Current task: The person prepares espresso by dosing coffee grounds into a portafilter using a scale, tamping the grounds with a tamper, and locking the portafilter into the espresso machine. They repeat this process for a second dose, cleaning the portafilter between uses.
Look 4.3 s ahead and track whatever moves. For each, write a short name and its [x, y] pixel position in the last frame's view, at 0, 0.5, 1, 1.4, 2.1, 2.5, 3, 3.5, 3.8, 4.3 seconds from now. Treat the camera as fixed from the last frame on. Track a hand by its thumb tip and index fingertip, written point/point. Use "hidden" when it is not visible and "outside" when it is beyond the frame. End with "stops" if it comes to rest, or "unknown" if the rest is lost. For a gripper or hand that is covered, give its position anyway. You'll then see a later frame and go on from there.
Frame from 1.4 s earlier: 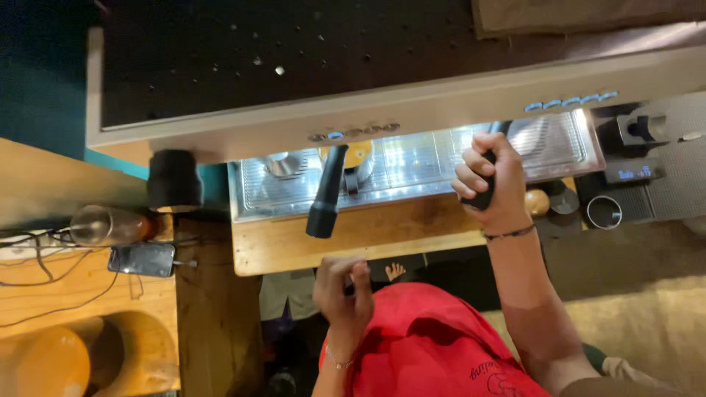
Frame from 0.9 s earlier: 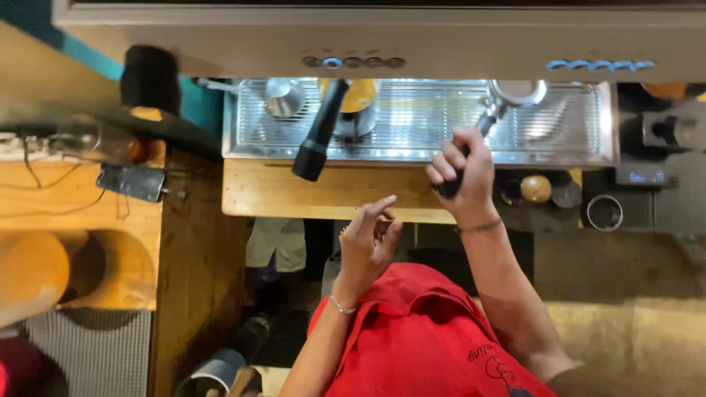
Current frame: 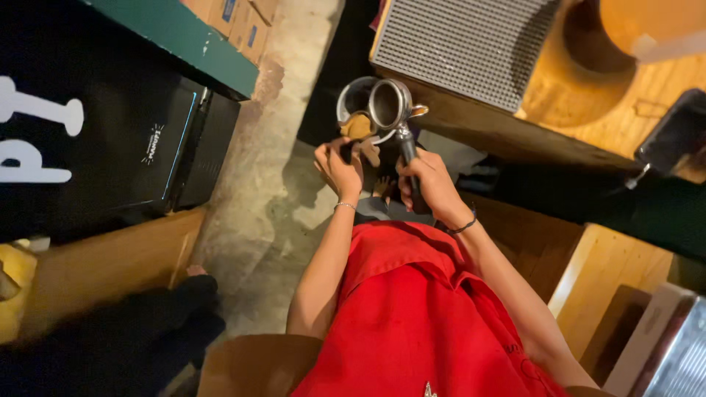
black-handled steel portafilter: [400, 132] [377, 126] [379, 126] [382, 129] [379, 103] [397, 132] [398, 136] [410, 134] [449, 200] [426, 146]
brown cleaning cloth: [360, 135] [339, 139] [336, 140] [337, 136] [346, 129] [346, 112] [356, 113] [348, 91] [391, 102] [395, 142]
left hand: [358, 146]/[341, 139] [335, 137]/[334, 135] [344, 133]/[334, 146] [330, 139]/[331, 154] [327, 126]/[343, 113] [338, 124]/[322, 100] [344, 92]/[341, 78] [333, 110]/[349, 94] [387, 135]/[418, 133] [389, 130]/[387, 130]
right hand: [402, 170]/[404, 174] [389, 157]/[395, 145] [391, 157]/[396, 148] [396, 156]/[401, 144] [380, 146]/[380, 135] [397, 163]/[397, 153] [392, 161]/[392, 159] [410, 163]/[410, 154] [422, 188]/[422, 181] [418, 180]/[417, 169]

